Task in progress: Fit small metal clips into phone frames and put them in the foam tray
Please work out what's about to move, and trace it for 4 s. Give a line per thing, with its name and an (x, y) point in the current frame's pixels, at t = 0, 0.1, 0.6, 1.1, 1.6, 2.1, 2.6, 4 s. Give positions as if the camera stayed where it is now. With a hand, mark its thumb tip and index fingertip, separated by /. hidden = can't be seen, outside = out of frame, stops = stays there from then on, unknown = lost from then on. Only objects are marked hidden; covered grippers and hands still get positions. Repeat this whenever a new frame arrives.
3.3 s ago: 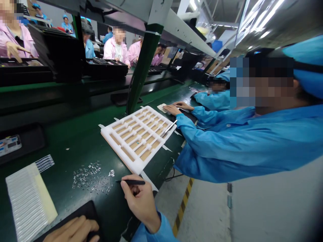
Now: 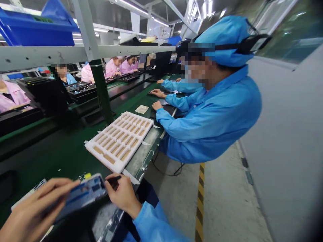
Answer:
black tweezers: (113, 179) (112, 179) (112, 182) (108, 191) (87, 217) (87, 217) (86, 219) (80, 240)
phone frame with blue strips: (81, 196) (80, 199) (72, 225) outside outside outside outside outside
right hand: (105, 183)/(104, 181) (104, 183)/(103, 181) (101, 184)/(104, 183) (96, 195)/(98, 195) (76, 227)/(74, 229) (76, 226)/(75, 227) (77, 226)/(73, 228) (74, 239)/(63, 240)

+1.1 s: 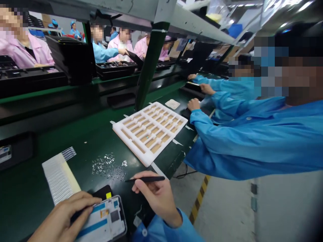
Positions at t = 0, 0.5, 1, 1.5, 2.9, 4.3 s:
black tweezers: (146, 179) (121, 198) (119, 197) (121, 200) (118, 220) (142, 215)
phone frame with blue strips: (101, 220) (97, 231) (99, 229) (100, 227) (96, 228) (100, 229)
left hand: (94, 207)/(104, 200) (96, 207)/(106, 202) (99, 205)/(106, 204) (99, 205)/(103, 208) (95, 211)/(102, 207) (83, 201)/(77, 205)
right hand: (134, 179)/(131, 179) (110, 204)/(107, 205) (109, 203)/(106, 202) (112, 204)/(108, 204) (109, 216)/(100, 214) (129, 211)/(120, 217)

